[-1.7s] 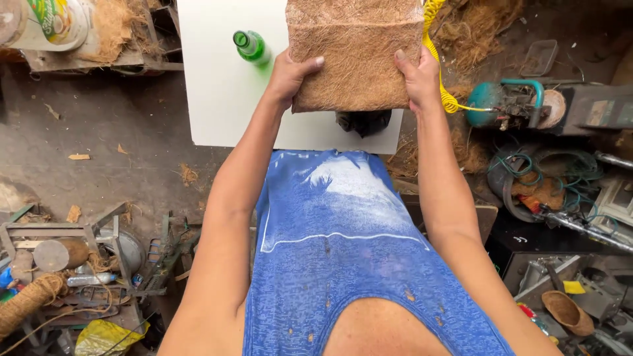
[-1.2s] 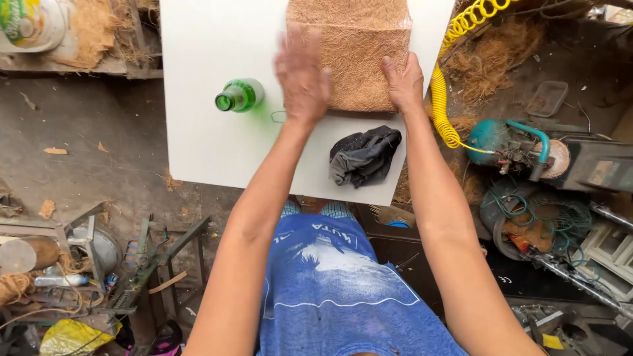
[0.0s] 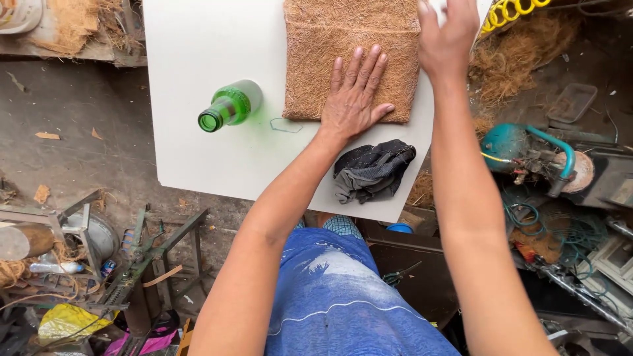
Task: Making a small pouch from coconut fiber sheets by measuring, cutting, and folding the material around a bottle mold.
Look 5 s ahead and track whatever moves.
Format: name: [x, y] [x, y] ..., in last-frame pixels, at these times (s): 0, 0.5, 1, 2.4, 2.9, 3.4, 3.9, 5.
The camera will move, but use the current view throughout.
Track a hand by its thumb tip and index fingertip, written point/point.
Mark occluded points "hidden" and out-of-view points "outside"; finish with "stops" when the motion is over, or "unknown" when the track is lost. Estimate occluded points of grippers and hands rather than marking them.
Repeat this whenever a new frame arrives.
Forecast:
brown coconut fiber pouch: [350, 59] [348, 66] [355, 71] [368, 62] [422, 135] [378, 164] [338, 176] outside
left hand: [398, 107]/[386, 57] [400, 106]/[382, 56] [350, 94]/[352, 91] [363, 76]/[346, 53] [366, 148]/[360, 102] [339, 174]/[320, 139] [303, 195]/[279, 165] outside

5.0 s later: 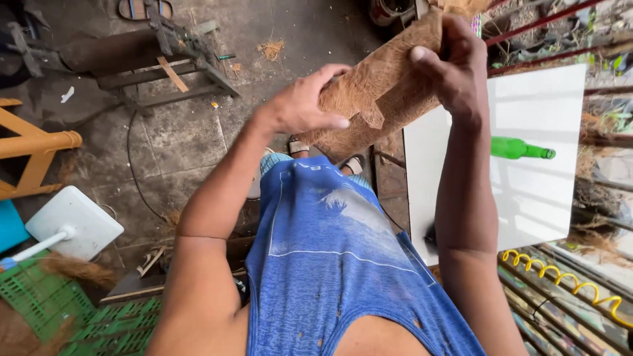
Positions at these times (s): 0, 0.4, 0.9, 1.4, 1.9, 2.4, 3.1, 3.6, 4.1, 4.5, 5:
brown coconut fiber pouch: [381, 89] [351, 98] [421, 168] [436, 165] stops
left hand: [351, 125]/[350, 72] [306, 89]/[292, 52] [418, 134]/[416, 117] [440, 156]/[461, 143] [432, 173]/[447, 148] [413, 164]/[433, 141] [422, 158]/[440, 137] [436, 130]/[428, 117] [426, 131]/[438, 115] [429, 143]/[439, 134] [431, 138]/[446, 133]
right hand: [414, 55]/[421, 22] [406, 66]/[418, 52] [460, 179]/[470, 177] [462, 175]/[473, 178] [442, 176]/[460, 163] [454, 176]/[480, 169] [438, 178]/[455, 166] [438, 178]/[455, 167] [467, 184]/[485, 182] [451, 174]/[463, 161] [446, 171]/[461, 159]

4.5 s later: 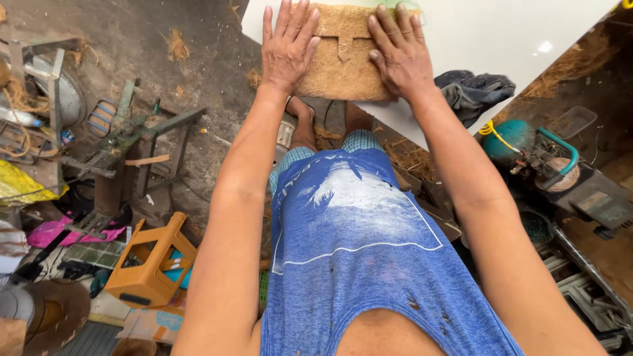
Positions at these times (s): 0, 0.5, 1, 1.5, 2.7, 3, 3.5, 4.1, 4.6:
brown coconut fiber pouch: [346, 53] [346, 52] [342, 53] [344, 61] [363, 69] [355, 66] [356, 65] [356, 65] [369, 67]
left hand: [317, 33]/[317, 8] [313, 26]/[319, 1] [327, 15]/outside [332, 32]/[318, 18] [320, 51]/[308, 41] [308, 44]/[282, 47] [310, 44]/[294, 46] [303, 64]/[294, 42] [350, 76]/[335, 54]
right hand: [369, 48]/[370, 15] [361, 51]/[367, 12] [351, 53]/[354, 13] [386, 31]/[393, 21] [357, 38]/[362, 41] [415, 43]/[420, 11] [415, 31]/[415, 24] [417, 32]/[422, 19] [419, 31]/outside

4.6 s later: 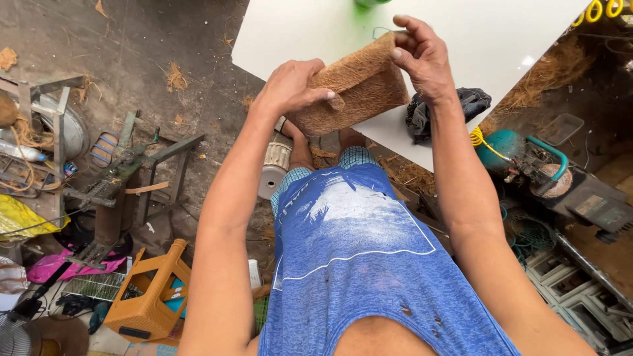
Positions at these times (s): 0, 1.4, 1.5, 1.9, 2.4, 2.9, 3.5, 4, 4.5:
brown coconut fiber pouch: [351, 87] [285, 46] [288, 51] [294, 53] [301, 61] stops
left hand: [334, 96]/[319, 77] [273, 77]/[281, 90] [283, 86]/[292, 102] [277, 96]/[274, 59] [280, 86]/[273, 55] [252, 89]/[242, 77] [269, 102]/[253, 84] [279, 90]/[253, 54] [297, 100]/[290, 69]
right hand: [392, 52]/[396, 22] [298, 98]/[300, 61] [301, 99]/[302, 64] [305, 96]/[302, 67] [328, 92]/[346, 59] [332, 89]/[356, 68] [338, 81]/[355, 59] [332, 83]/[348, 61] [335, 79]/[346, 57]

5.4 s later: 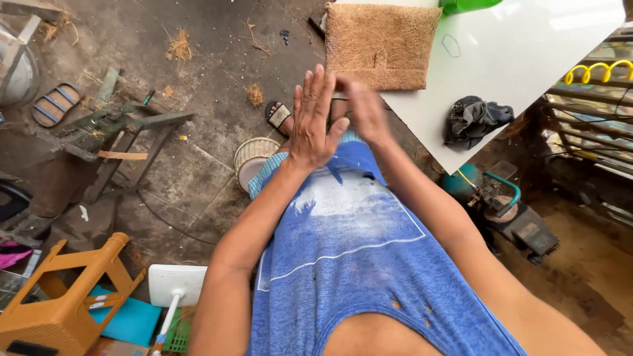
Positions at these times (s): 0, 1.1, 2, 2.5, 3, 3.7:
narrow coconut fiber strip: [123, 155] [123, 155] [133, 164] [121, 162] stops
metal crank handle of roller press: hidden hidden hidden [143, 96] [167, 91] [153, 98]
left hand: [345, 118]/[332, 77] [146, 163]/[143, 165] [122, 149]/[124, 152] [110, 149]/[111, 150] [119, 152]/[121, 151] [121, 157]/[126, 152]
right hand: [349, 80]/[334, 73] [136, 135]/[142, 140] [118, 153]/[130, 152] [165, 98]/[134, 84] [168, 101]/[156, 95] [156, 102]/[161, 101]

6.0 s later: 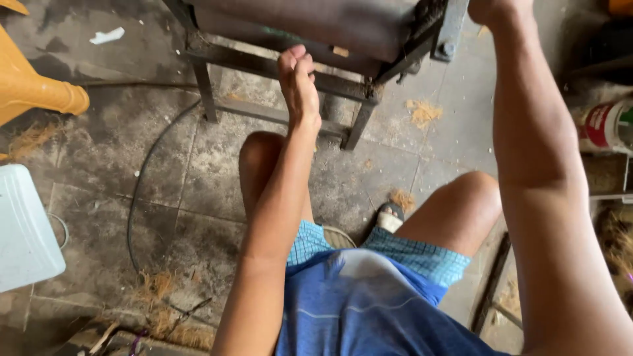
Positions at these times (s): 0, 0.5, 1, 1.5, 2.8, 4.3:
narrow coconut fiber strip: [340, 51] [339, 74] [328, 100] [357, 112] [469, 217] [449, 198]
metal crank handle of roller press: hidden [463, 89] [397, 95] hidden [465, 148] [465, 148]
left hand: [305, 60]/[304, 51] [324, 64]/[318, 55] [338, 99]/[336, 94] [346, 132]/[343, 138] [481, 226]/[488, 233] [442, 206]/[434, 191]

